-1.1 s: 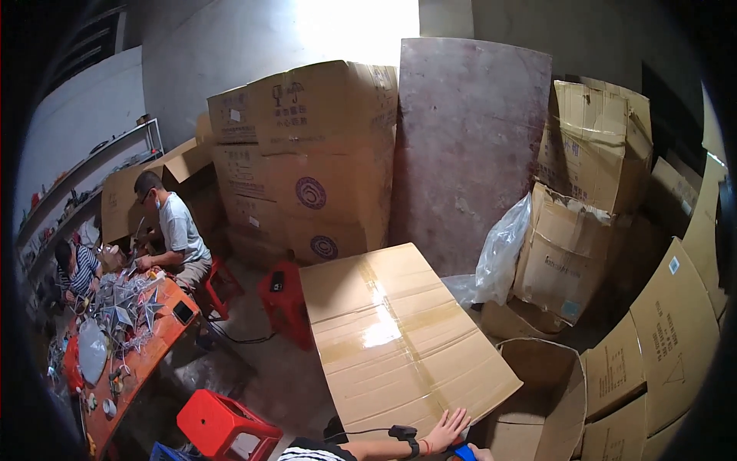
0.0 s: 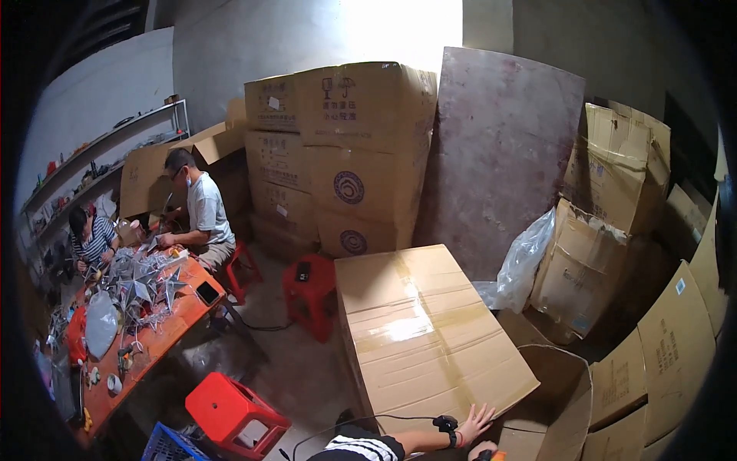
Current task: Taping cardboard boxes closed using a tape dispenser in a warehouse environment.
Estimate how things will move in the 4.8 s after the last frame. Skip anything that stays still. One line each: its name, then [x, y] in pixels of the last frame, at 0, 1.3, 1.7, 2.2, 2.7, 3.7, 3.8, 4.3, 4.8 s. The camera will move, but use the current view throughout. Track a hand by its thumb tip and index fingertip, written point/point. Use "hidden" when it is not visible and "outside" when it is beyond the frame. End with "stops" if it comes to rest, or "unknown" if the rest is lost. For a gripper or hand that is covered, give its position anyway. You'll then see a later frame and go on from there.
blue and orange tape dispenser: [493, 456] outside outside outside [411, 417] [357, 290] [354, 284] [337, 283] [363, 271]
left hand: [479, 434]/[492, 423] [460, 400]/[467, 383] [448, 424]/[457, 406] [410, 453]/[431, 446] [354, 328]/[364, 322] [355, 271]/[355, 272] [355, 267]/[356, 269] [352, 265]/[355, 266] [381, 269]/[382, 268]
right hand: [481, 442]/[490, 448] outside outside outside [420, 421]/[414, 434] [363, 289]/[366, 303] [357, 284]/[360, 296] [331, 283]/[337, 289] [361, 271]/[364, 278]

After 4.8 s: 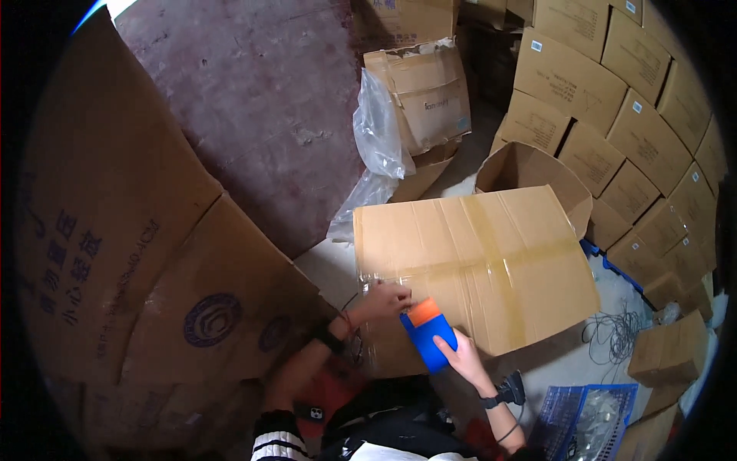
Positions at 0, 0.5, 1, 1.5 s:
blue and orange tape dispenser: [428, 334] [432, 275] [418, 248] [418, 240]
left hand: [412, 305]/[402, 304] [414, 240]/[407, 247] [408, 184]/[402, 186] [408, 211]/[403, 213]
right hand: [436, 337]/[438, 334] [439, 274]/[440, 282] [422, 247]/[426, 257] [422, 236]/[427, 250]

